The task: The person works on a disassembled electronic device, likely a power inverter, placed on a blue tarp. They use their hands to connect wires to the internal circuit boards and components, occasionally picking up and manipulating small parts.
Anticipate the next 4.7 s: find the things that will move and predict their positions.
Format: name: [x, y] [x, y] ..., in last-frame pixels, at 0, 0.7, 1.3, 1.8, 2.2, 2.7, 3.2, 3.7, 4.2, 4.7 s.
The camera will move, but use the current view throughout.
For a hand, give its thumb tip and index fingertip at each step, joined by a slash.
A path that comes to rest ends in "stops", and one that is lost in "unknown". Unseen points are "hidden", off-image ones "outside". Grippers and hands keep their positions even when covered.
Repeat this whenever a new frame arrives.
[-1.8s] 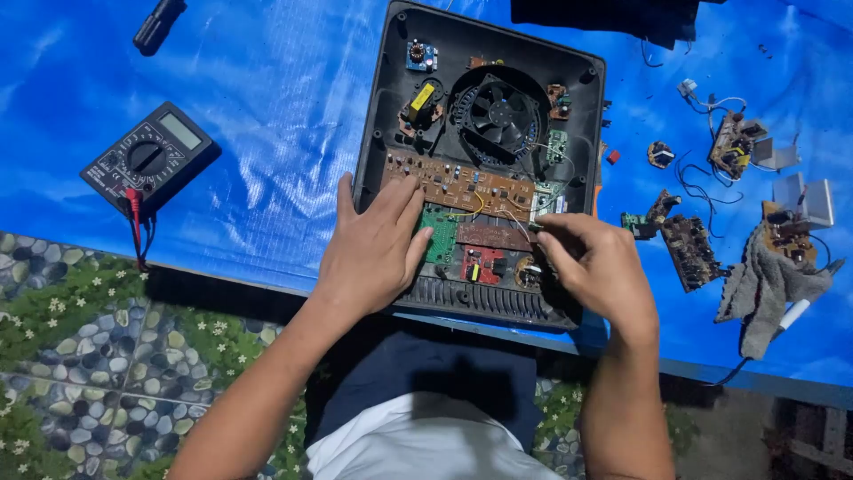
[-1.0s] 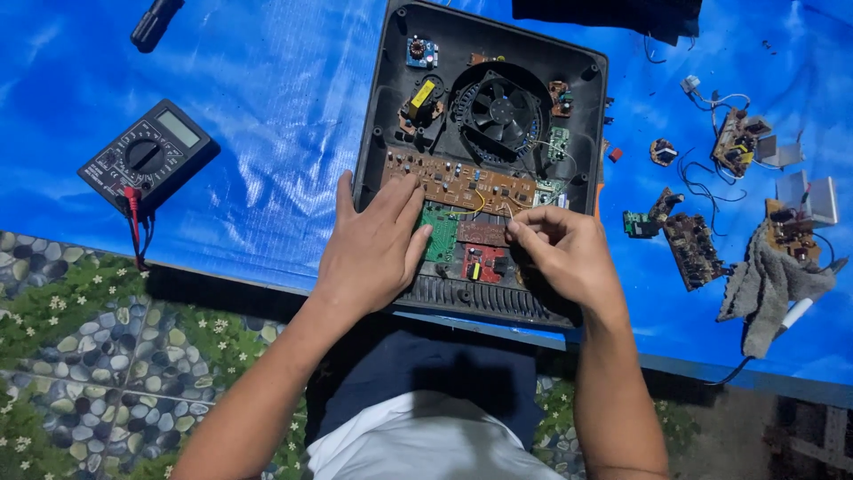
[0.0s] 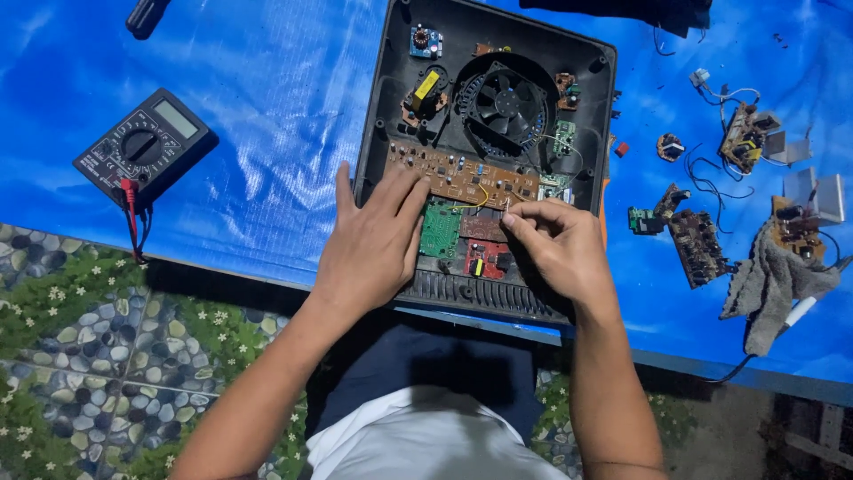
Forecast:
left hand: [417, 216]/[426, 181] [480, 275]/[468, 228] [481, 279]/[471, 237] [480, 274]/[466, 230] stops

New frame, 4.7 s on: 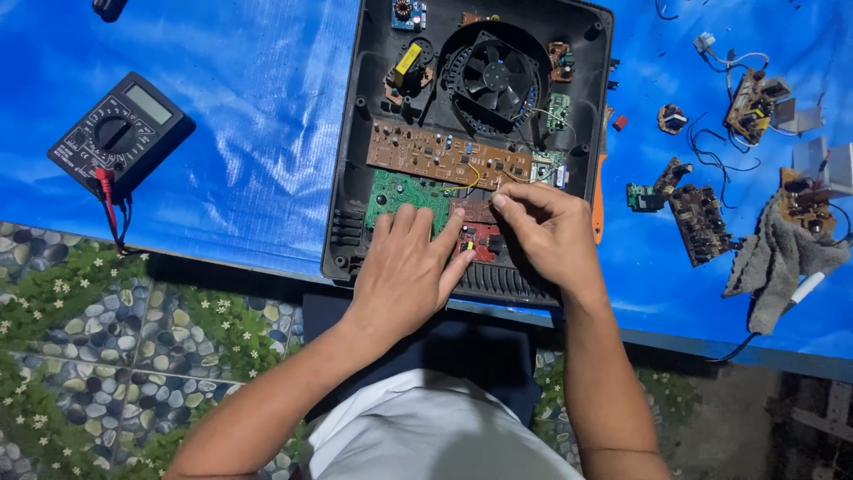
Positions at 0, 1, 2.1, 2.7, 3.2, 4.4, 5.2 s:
short white wire: [498, 183] [506, 177] [542, 238] [521, 271] [513, 278] [525, 294] hidden
left hand: [471, 252]/[457, 213] [494, 198]/[488, 212] [421, 219]/[434, 199] [505, 295]/[514, 275] [494, 285]/[504, 284] [510, 330]/[519, 316] [473, 291]/[481, 280]
right hand: [496, 202]/[492, 200] [504, 196]/[502, 191] [556, 236]/[553, 234] [513, 279]/[507, 284] [508, 286]/[514, 279] [539, 300]/[546, 290] [539, 262]/[531, 263]

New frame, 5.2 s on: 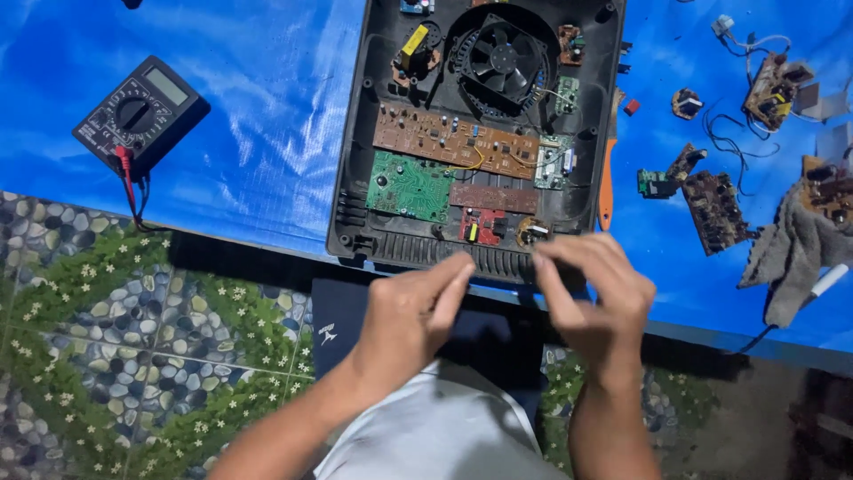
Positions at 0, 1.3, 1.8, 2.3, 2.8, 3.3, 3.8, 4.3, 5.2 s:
left hand: [475, 274]/[484, 265] [491, 207]/[482, 177] [502, 202]/[479, 168] stops
right hand: [544, 248]/[535, 248] [518, 174]/[516, 174] [514, 177]/[514, 175] [515, 172]/[514, 172] [515, 172]/[512, 172] [518, 170]/[517, 171] stops

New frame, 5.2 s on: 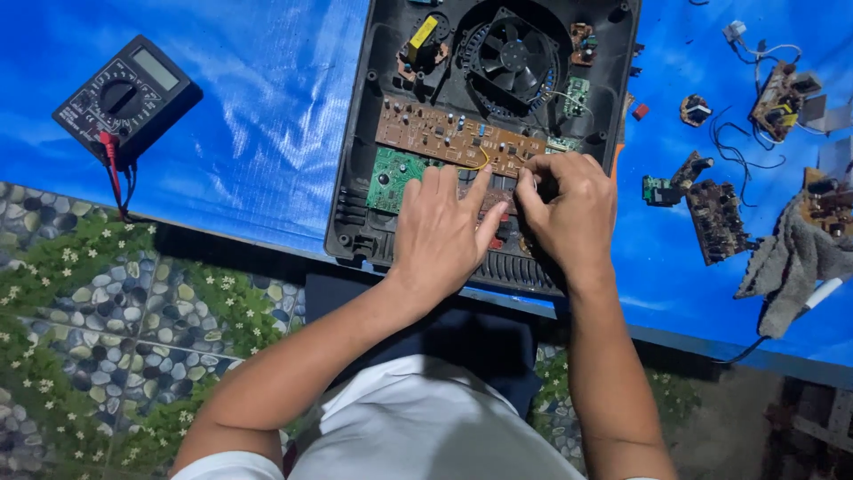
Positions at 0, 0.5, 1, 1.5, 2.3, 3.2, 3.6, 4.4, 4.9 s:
short white wire: [524, 164] [521, 164] [522, 161] [528, 240] [515, 285] [545, 179] [542, 177] [522, 173] [510, 161]
left hand: [507, 201]/[486, 170] [506, 200]/[486, 170] [507, 201]/[486, 172] [521, 251]/[533, 239] [504, 288]/[513, 287] [535, 217]/[504, 176] [536, 216]/[501, 175] [530, 215]/[491, 172] [521, 213]/[488, 174]
right hand: [527, 173]/[527, 176] [528, 173]/[525, 175] [532, 171]/[529, 173] [538, 240]/[534, 240] [529, 277]/[522, 284] [552, 183]/[553, 186] [549, 183]/[547, 185] [530, 179]/[529, 179] [520, 165]/[518, 164]

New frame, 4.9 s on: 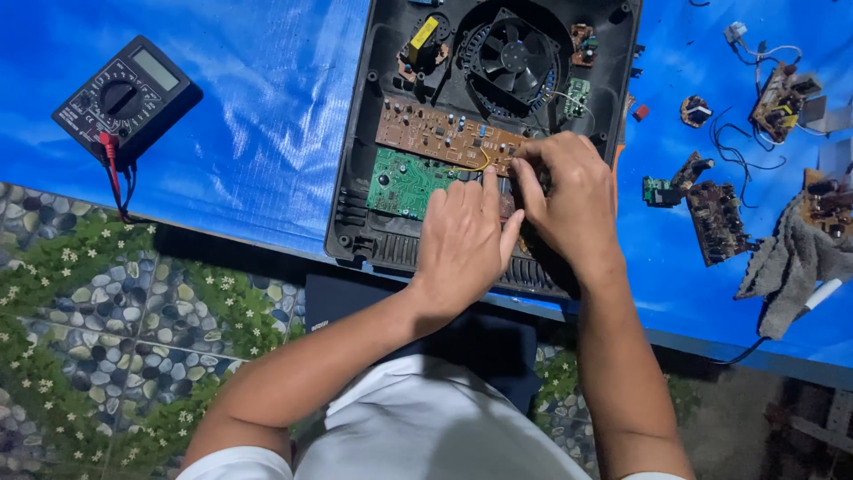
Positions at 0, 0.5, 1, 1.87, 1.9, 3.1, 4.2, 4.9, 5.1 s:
short white wire: [510, 156] [511, 158] [507, 156] [505, 157] [505, 158] [505, 153] [512, 187] [502, 184] [502, 181]
left hand: [522, 208]/[489, 169] [521, 211]/[487, 168] [518, 210]/[487, 168] [515, 209]/[487, 169] [515, 209]/[487, 169] [505, 197]/[490, 154] [470, 209]/[475, 218] [490, 203]/[475, 217] [490, 201]/[476, 214]
right hand: [521, 160]/[518, 159] [522, 161]/[520, 162] [518, 160]/[516, 158] [515, 159]/[512, 159] [515, 159]/[512, 159] [513, 158]/[510, 157] [529, 189]/[516, 174] [514, 189]/[508, 182] [514, 188]/[505, 182]

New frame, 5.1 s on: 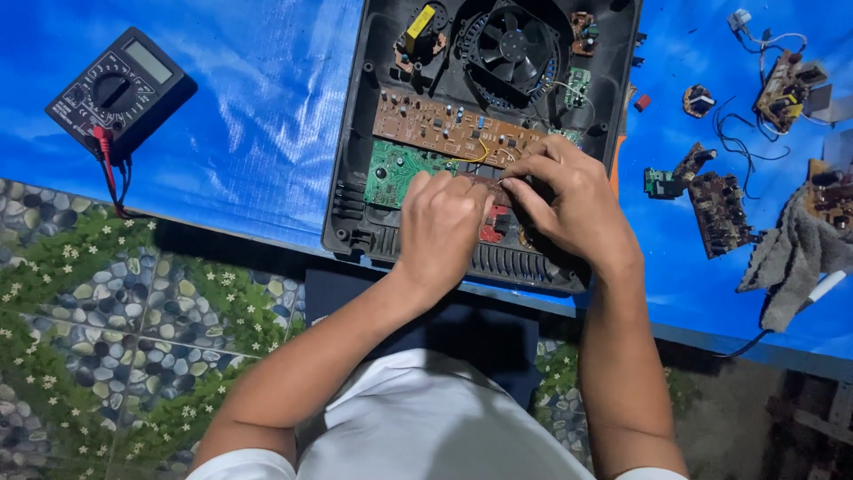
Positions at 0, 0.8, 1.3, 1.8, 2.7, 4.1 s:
short white wire: [504, 175] [495, 179] [495, 179] [496, 176] [484, 171] [482, 172]
left hand: [491, 195]/[478, 207] [481, 194]/[478, 197] [479, 192]/[478, 201] [478, 189]/[479, 195] [476, 188]/[478, 187] [477, 191]/[478, 187]
right hand: [515, 181]/[507, 175] [504, 181]/[505, 178] [506, 183]/[505, 180] [507, 180]/[503, 173] [492, 176]/[491, 169] [486, 177]/[495, 175]

